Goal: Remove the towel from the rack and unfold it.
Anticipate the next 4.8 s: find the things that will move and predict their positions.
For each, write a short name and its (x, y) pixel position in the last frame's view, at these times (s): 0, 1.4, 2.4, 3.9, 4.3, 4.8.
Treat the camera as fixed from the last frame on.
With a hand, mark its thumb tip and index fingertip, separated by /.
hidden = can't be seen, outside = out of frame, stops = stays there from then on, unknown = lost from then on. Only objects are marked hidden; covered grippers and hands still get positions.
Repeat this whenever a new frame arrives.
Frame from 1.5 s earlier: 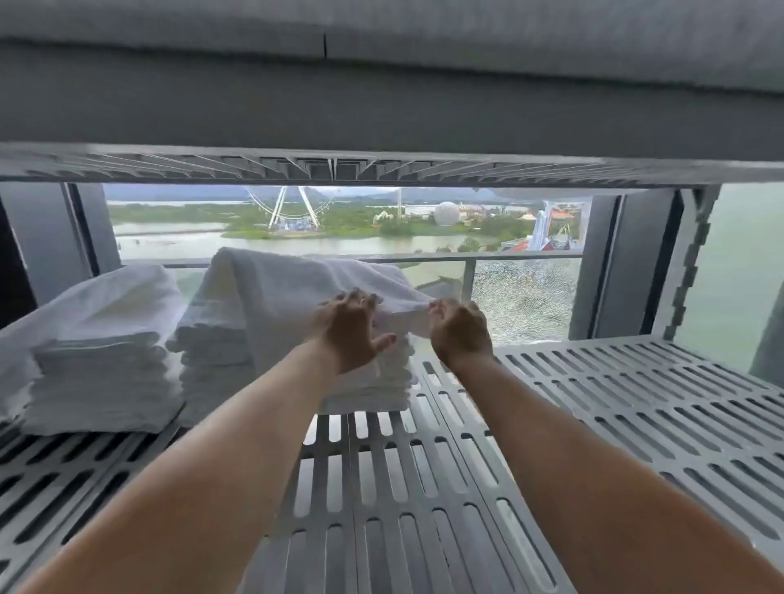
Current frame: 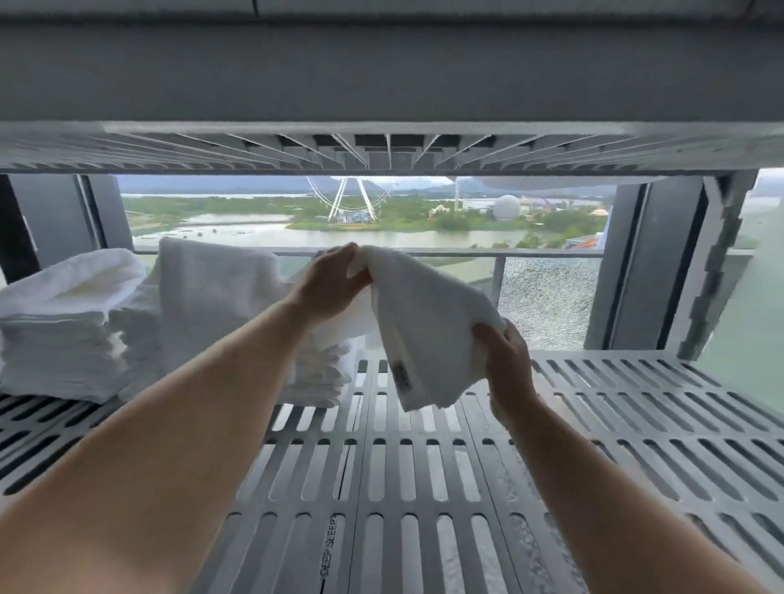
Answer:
white towel: (416, 321) (290, 480) stops
white towel: (214, 294) (214, 294) (169, 334) (87, 484) stops
left hand: (372, 270)/(359, 267) (164, 392)/(167, 384) (105, 291)/(109, 280) outside outside outside
right hand: (476, 330)/(472, 326) (291, 371)/(296, 349) (223, 296)/(232, 296) (37, 391)/(51, 394) (39, 313)/(59, 294) (41, 291)/(35, 283)

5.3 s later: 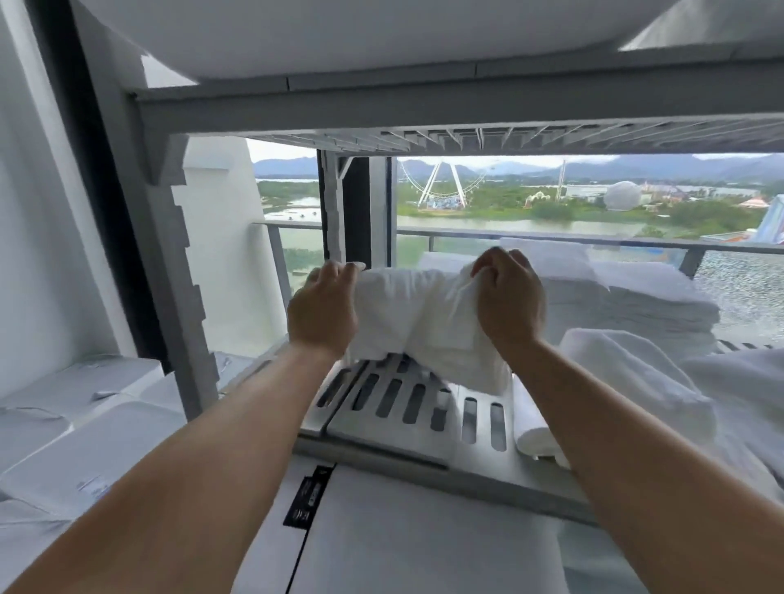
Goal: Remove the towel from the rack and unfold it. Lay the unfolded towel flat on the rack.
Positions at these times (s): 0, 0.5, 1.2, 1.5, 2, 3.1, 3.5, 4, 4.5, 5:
white towel: (741, 398) (741, 398) (741, 398) (741, 398) (741, 398) (764, 440) (783, 434) outside outside outside
white towel: (423, 318) (450, 350) (432, 359) (446, 387) (402, 366) (402, 366) hidden hidden hidden hidden
left hand: (335, 297)/(353, 271) (382, 333)/(382, 323) (379, 329)/(349, 353) (464, 322)/(451, 331) outside/(783, 410) outside/(748, 345) outside outside outside outside
right hand: (494, 270)/(477, 274) (517, 326)/(499, 323) (448, 400)/(441, 410) (519, 388)/(515, 389) outside outside outside outside outside outside

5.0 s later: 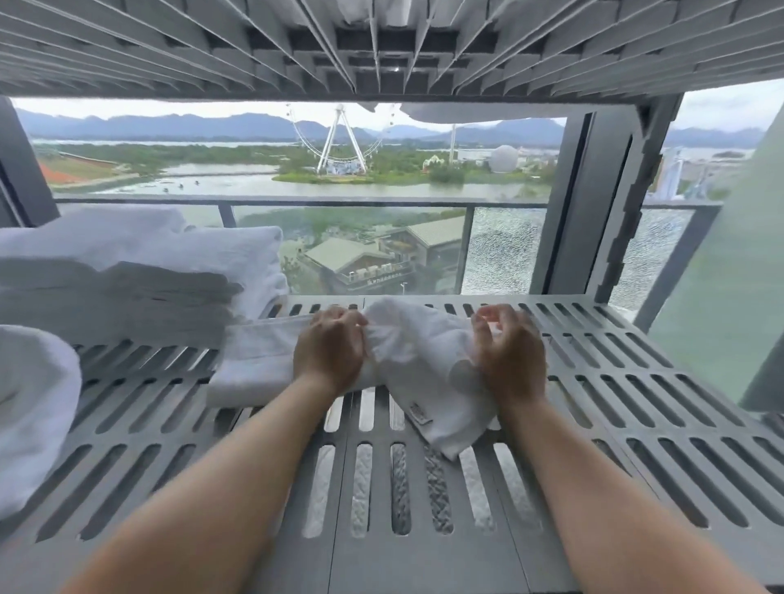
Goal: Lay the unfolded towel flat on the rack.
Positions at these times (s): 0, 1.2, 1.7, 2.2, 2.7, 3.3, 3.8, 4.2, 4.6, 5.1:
white towel: (392, 355) (397, 347) (395, 352) (388, 383) (396, 379) (391, 390) (383, 406) (389, 411) (423, 439) (430, 450)
left hand: (358, 324)/(363, 322) (375, 347)/(377, 336) (424, 372)/(395, 389) (382, 371)/(368, 360) (402, 368)/(372, 342) (383, 373)/(366, 352) (522, 476)/(498, 424) (527, 474)/(490, 466) (565, 505)/(525, 532) (366, 518)/(364, 478)
right hand: (482, 316)/(483, 315) (462, 310)/(451, 299) (423, 335)/(422, 329) (442, 350)/(431, 347) (418, 362)/(418, 364) (464, 384)/(443, 372) (561, 467)/(538, 444) (586, 474)/(561, 456) (644, 497)/(625, 481) (512, 513)/(513, 510)

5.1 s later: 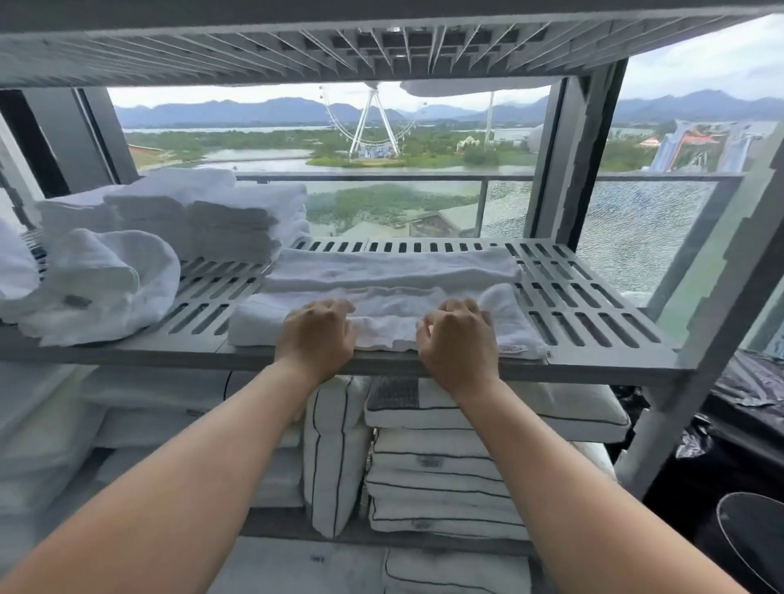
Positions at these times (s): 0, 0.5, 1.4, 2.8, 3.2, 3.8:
white towel: (390, 300) (390, 300) (374, 302) (367, 283) (375, 294) (390, 301)
left hand: (346, 324)/(349, 311) (305, 339)/(308, 325) (306, 286)/(301, 274) (316, 205)/(322, 207) (346, 236)/(344, 232) (383, 244)/(382, 240)
right hand: (427, 319)/(434, 329) (323, 318)/(323, 314) (359, 287)/(359, 290) (387, 206)/(382, 209) (372, 235)/(372, 236) (418, 237)/(421, 229)

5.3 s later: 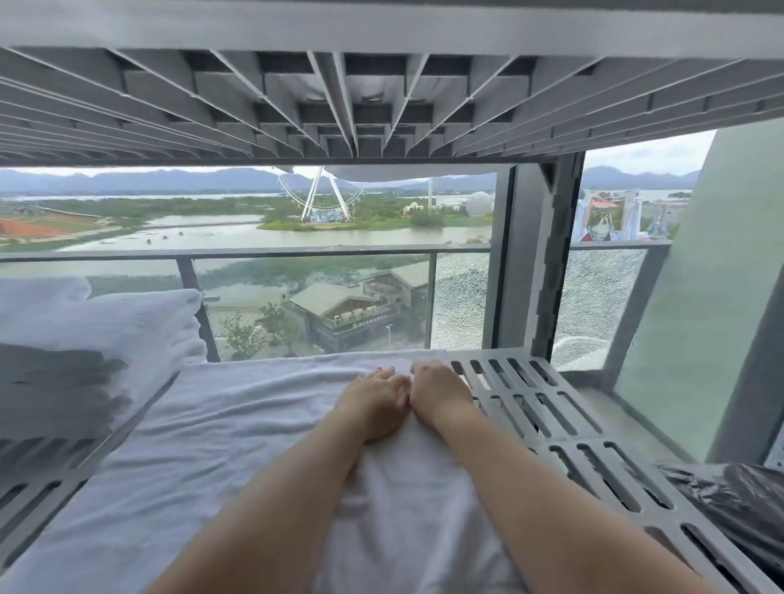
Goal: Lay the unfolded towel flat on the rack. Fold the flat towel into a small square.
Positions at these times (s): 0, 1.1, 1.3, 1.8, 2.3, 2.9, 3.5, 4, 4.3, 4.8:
white towel: (300, 453) (306, 483) (299, 496) (296, 520) (267, 538) (249, 561) (260, 577) (287, 533) stops
left hand: (407, 387)/(407, 380) (290, 493)/(284, 454) (271, 526)/(265, 470) (257, 562)/(249, 493) outside outside outside outside (303, 500)/(310, 476) (294, 416)/(291, 384)
right hand: (417, 382)/(415, 377) (329, 474)/(349, 451) (345, 501)/(370, 449) (400, 517)/(410, 520) (464, 511)/(450, 538) (560, 518)/(527, 539) (568, 534)/outside (439, 504)/(438, 539) (394, 456)/(383, 457) (381, 375)/(390, 389)

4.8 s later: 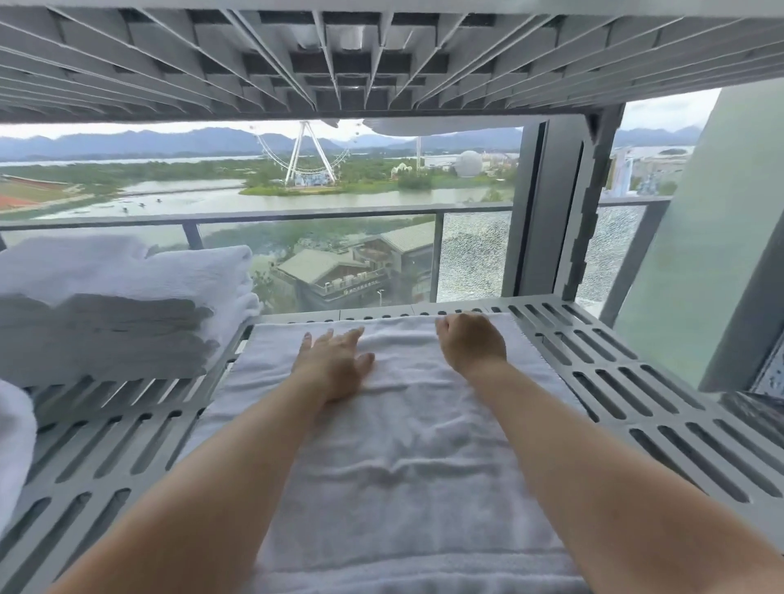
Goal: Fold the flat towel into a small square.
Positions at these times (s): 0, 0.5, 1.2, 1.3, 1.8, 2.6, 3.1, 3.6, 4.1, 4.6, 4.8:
white towel: (392, 429) (394, 414) (391, 413) (388, 410) (388, 453) (395, 474) (394, 484) (395, 479) (398, 485) stops
left hand: (370, 353)/(359, 328) (357, 324)/(347, 319) (335, 317)/(334, 318) (331, 314)/(332, 317) (318, 334)/(323, 335) (311, 394)/(328, 386) (312, 402)/(329, 396) (318, 412)/(331, 407) (309, 421)/(330, 419) (313, 415)/(324, 418) (335, 384)/(341, 376)
right hand: (446, 316)/(450, 329) (440, 319)/(426, 312) (446, 313)/(440, 314) (449, 311)/(441, 311) (462, 334)/(453, 333) (483, 390)/(466, 383) (472, 399)/(468, 404) (475, 421)/(457, 409) (496, 419)/(483, 417) (481, 401)/(485, 429) (455, 380)/(450, 383)

